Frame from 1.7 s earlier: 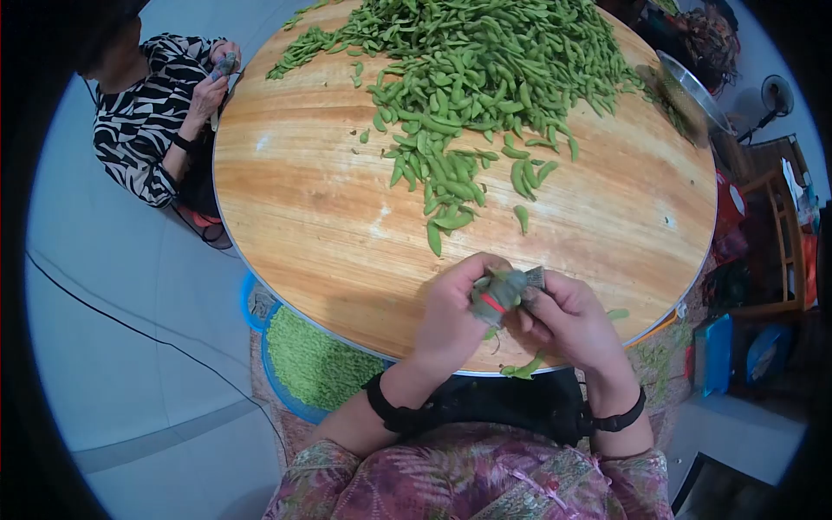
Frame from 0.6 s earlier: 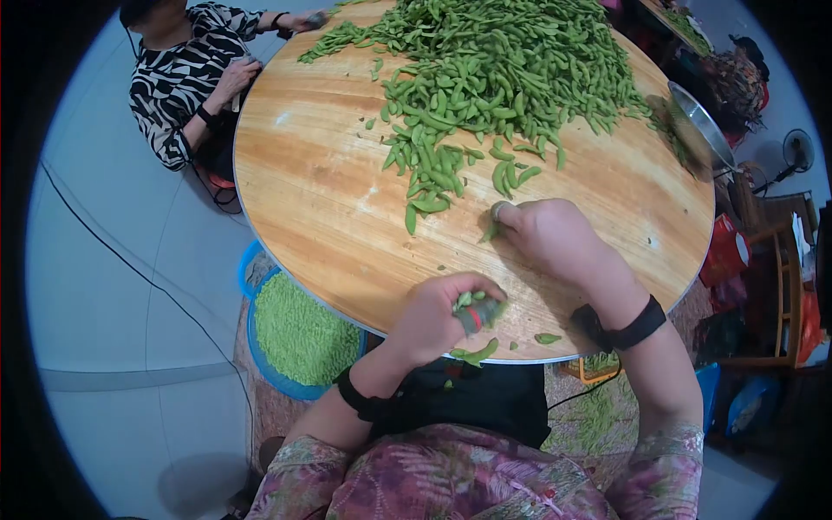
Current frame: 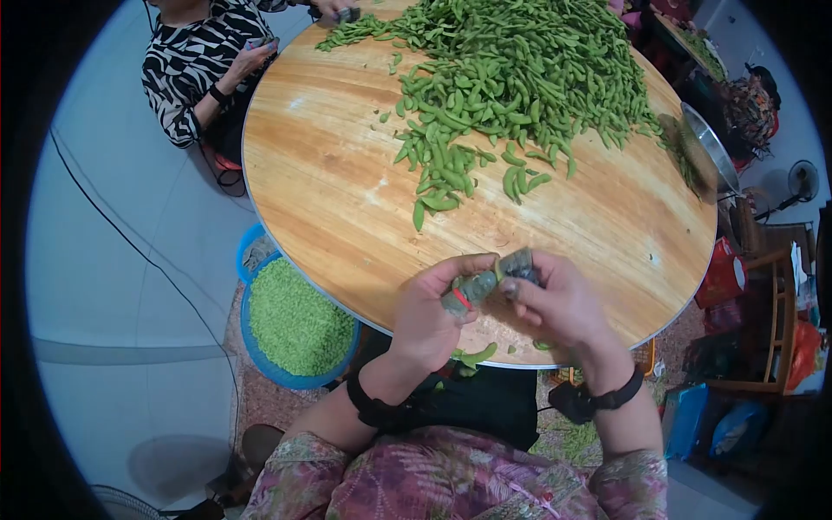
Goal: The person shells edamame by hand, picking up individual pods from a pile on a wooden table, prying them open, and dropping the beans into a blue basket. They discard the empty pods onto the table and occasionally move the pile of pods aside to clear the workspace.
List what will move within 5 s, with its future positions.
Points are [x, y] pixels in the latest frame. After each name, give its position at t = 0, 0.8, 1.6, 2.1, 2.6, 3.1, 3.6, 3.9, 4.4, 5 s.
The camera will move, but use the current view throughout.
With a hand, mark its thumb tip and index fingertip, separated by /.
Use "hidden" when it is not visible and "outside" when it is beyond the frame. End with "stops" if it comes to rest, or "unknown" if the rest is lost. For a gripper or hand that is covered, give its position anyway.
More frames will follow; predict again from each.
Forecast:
green edamame pod: [498, 270] [508, 290] hidden hidden hidden hidden hidden hidden hidden hidden
green edamame pod: [537, 182] [537, 182] [539, 179] [501, 279] [489, 291] [490, 266] [476, 263] [522, 310] hidden hidden
green edamame pod: [510, 185] [510, 185] [510, 185] [510, 185] [510, 185] [510, 185] [506, 182] [516, 224] [494, 285] [492, 305]
left hand: [478, 283]/[486, 254] [495, 300]/[499, 278] [484, 306]/[510, 291] [484, 278]/[500, 263] [485, 289]/[493, 282] [484, 281]/[488, 263] [468, 271]/[481, 255] [497, 297]/[509, 271] [485, 277]/[492, 265] [481, 285]/[488, 284]
right hand: [503, 285]/[501, 284] [524, 296]/[510, 314] [551, 183]/[551, 172] [516, 289]/[511, 307] [507, 298]/[496, 314] [512, 283]/[505, 293] [533, 179]/[528, 165] [534, 234]/[534, 227] [518, 286]/[507, 303] [508, 301]/[499, 318]

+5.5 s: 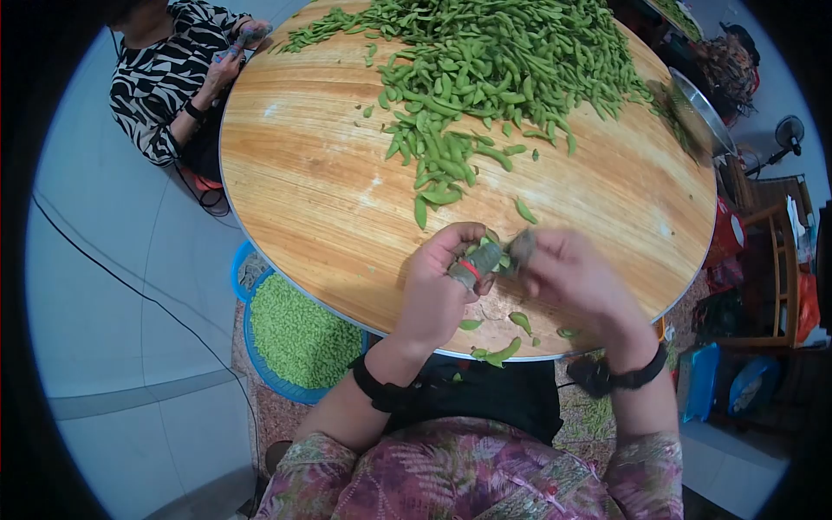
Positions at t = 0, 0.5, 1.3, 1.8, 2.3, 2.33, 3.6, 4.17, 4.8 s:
green edamame pod: [497, 252] [493, 269] hidden hidden hidden hidden hidden hidden hidden
green edamame pod: [515, 149] [521, 198] [516, 300] [508, 286] hidden hidden hidden hidden hidden
green edamame pod: [525, 209] [525, 209] [525, 209] [525, 209] [525, 209] [525, 209] [525, 209] [525, 209] [509, 277]
handful of shelled beans: [473, 250] [472, 263] [471, 284] [481, 290] hidden hidden [479, 277] hidden hidden
left hand: [486, 260]/[489, 242] [486, 275]/[507, 258] [506, 286]/[508, 282] [524, 302]/[517, 283] [480, 259]/[487, 249] [478, 258]/[488, 248] [506, 290]/[519, 271] [473, 262]/[489, 242] [488, 283]/[508, 257]
right hand: [518, 251]/[511, 266] [538, 205]/[535, 194] [536, 301]/[527, 319] [526, 299]/[517, 307] [526, 212]/[519, 219] [522, 197]/[517, 200] [531, 283]/[529, 288] [524, 298]/[532, 291] [523, 283]/[520, 287]

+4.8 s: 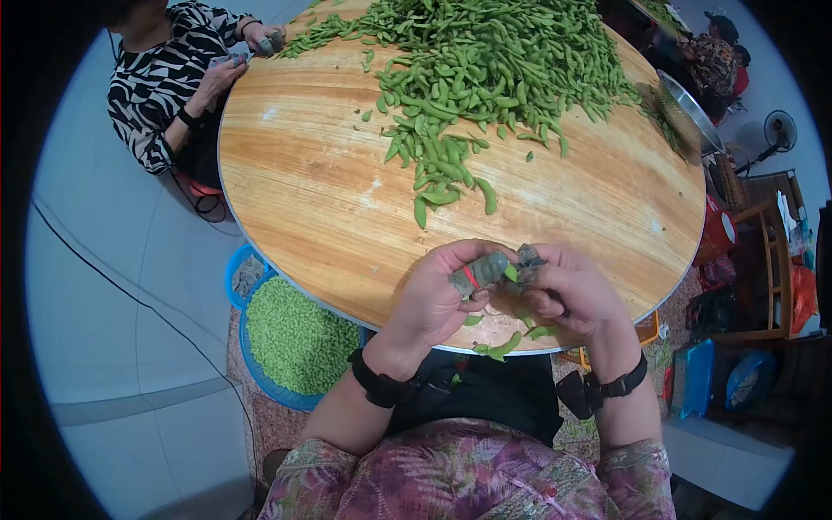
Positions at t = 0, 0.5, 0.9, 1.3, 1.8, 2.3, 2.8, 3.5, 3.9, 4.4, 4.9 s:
green edamame pod: [510, 272] [499, 286] [505, 300] [499, 242] hidden hidden hidden hidden hidden hidden hidden
green edamame pod: hidden hidden hidden hidden [533, 203] [509, 268] [520, 276] [487, 244] hidden hidden hidden
green edamame pod: hidden hidden hidden hidden hidden hidden hidden hidden [535, 171] [520, 265] [520, 288]
handful of shelled beans: hidden [458, 279] [462, 266] [466, 254] [478, 260] [462, 265] [471, 272] [482, 278] stops
left hand: [489, 278]/[508, 252] [489, 270]/[491, 270] [500, 289]/[496, 289] [493, 255]/[496, 235] [509, 268]/[517, 239] [494, 265]/[501, 249] [502, 269]/[501, 263] [476, 258]/[487, 236] [515, 284]/[534, 272] [502, 262]/[511, 251] [517, 284]/[521, 275]
right hand: [524, 276]/[521, 281] [518, 284]/[518, 308] [525, 294]/[519, 309] [515, 252]/[511, 263] [535, 183]/[541, 176] [517, 270]/[511, 282] [529, 285]/[522, 299] [535, 170]/[539, 166] [547, 184]/[550, 179] [546, 275]/[538, 301] [539, 287]/[529, 301]

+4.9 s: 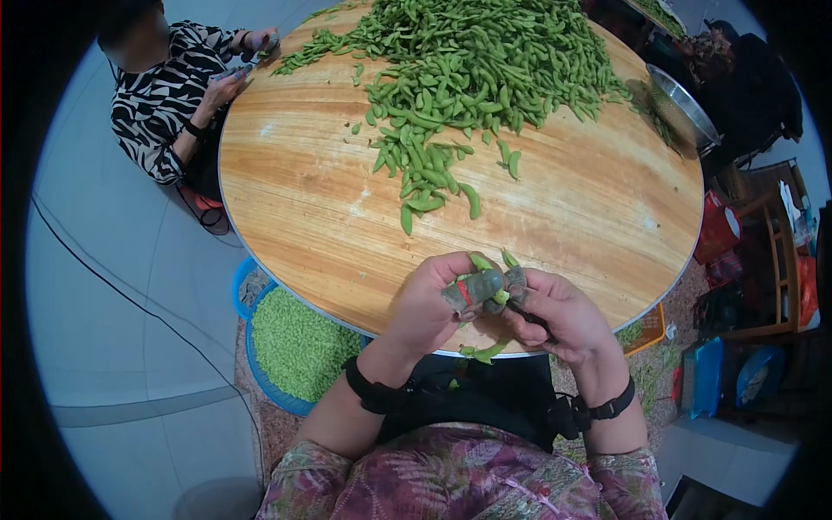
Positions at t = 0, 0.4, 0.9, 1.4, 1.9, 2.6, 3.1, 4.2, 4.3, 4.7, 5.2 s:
green edamame pod: [495, 289] [497, 263] [510, 266] [510, 239] [505, 260] hidden hidden hidden hidden hidden hidden
long curved edamame pod: [471, 200] [471, 200] [471, 200] [471, 200] [471, 200] [463, 205] [475, 252] [499, 255] [499, 255] [500, 252] [505, 273]
handful of shelled beans: [462, 279] [475, 274] [485, 280] [477, 281] [484, 274] [419, 280] [443, 264] [476, 279] [475, 280] [470, 271] [476, 277]
left hand: [492, 284]/[496, 276] [500, 285]/[502, 260] [507, 288]/[514, 251] [503, 272]/[505, 249] [499, 273]/[501, 246] [426, 252]/[437, 236] [469, 259]/[475, 246] [497, 278]/[496, 251] [495, 277]/[498, 250] [492, 272]/[499, 248] [500, 273]/[503, 229]
right hand: [516, 288]/[506, 301] [520, 282]/[513, 296] [521, 275]/[518, 273] [521, 246]/[525, 250] [516, 261]/[517, 267] [478, 209]/[498, 202] [505, 274]/[500, 291] [509, 262]/[505, 265] [510, 264]/[509, 265] [512, 259]/[512, 261] [505, 246]/[500, 254]

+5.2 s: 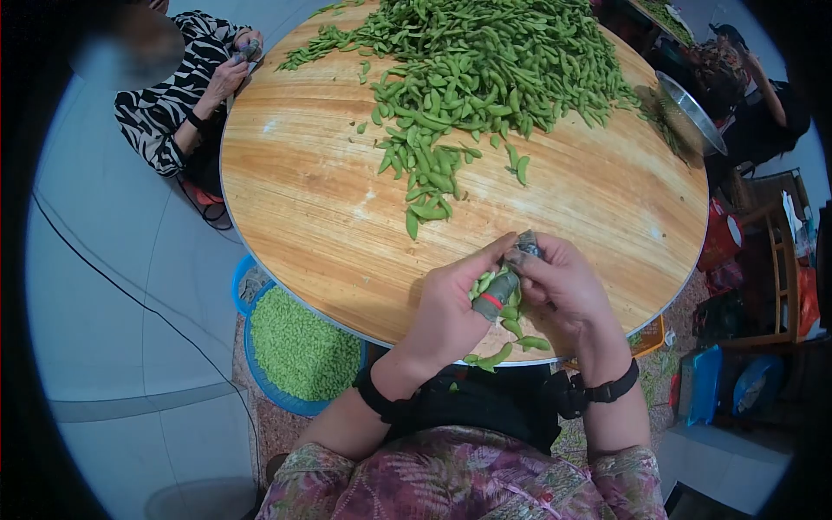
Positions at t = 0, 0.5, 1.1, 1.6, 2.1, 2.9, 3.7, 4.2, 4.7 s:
green edamame pod: [523, 169] [523, 169] [523, 169] [502, 183] [476, 267] [494, 292] [486, 263] [486, 242] [512, 256]
handful of shelled beans: [482, 283] [458, 267] [430, 249] [435, 272] [433, 267] hidden [448, 263] [457, 281] [468, 285]
left hand: [506, 281]/[512, 236] [488, 283]/[505, 258] [454, 262]/[452, 238] [440, 239]/[459, 226] [460, 277]/[465, 252] [490, 300]/[496, 280] [469, 278]/[478, 247] [466, 264]/[477, 239] [480, 286]/[493, 264]
right hand: [512, 253]/[507, 261] [518, 267]/[515, 260] [516, 270]/[506, 273] [512, 193]/[510, 191] [508, 280]/[502, 310] [506, 303]/[500, 313] [492, 270]/[492, 264] [500, 254]/[501, 247] [526, 259]/[535, 253]

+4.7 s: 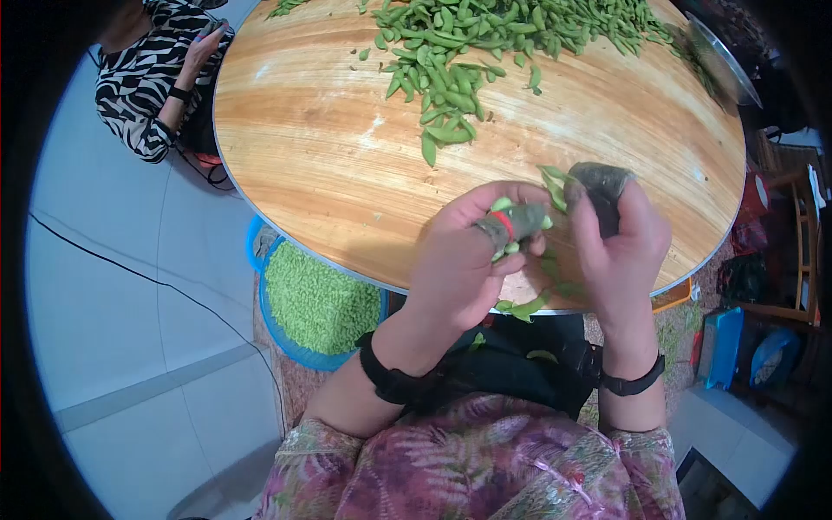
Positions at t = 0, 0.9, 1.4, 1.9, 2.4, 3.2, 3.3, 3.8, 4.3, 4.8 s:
green edamame pod: [556, 187] [538, 230] [535, 212] [526, 266] hidden hidden hidden hidden hidden hidden
handful of shelled beans: [504, 224] [485, 217] [488, 233] [472, 253] [288, 285] hidden hidden hidden hidden hidden
green edamame pod: hidden hidden hidden hidden hidden hidden hidden [582, 138] [575, 228] [527, 222]
left hand: [520, 224]/[535, 196] [519, 233]/[529, 194] [521, 229]/[521, 200] [503, 287]/[513, 243] [289, 288]/[288, 268] [477, 248]/[492, 221] [473, 252]/[486, 227] [489, 271]/[504, 254] [509, 289]/[540, 275] [503, 271]/[527, 247]
right hand: [575, 191]/[585, 184] [562, 211]/[556, 218] [559, 223]/[560, 207] [545, 266]/[534, 262] [520, 143]/[514, 135] [580, 139]/[573, 130] [598, 157]/[595, 149] [599, 150]/[606, 145] [600, 254]/[614, 240] [548, 241]/[562, 237]

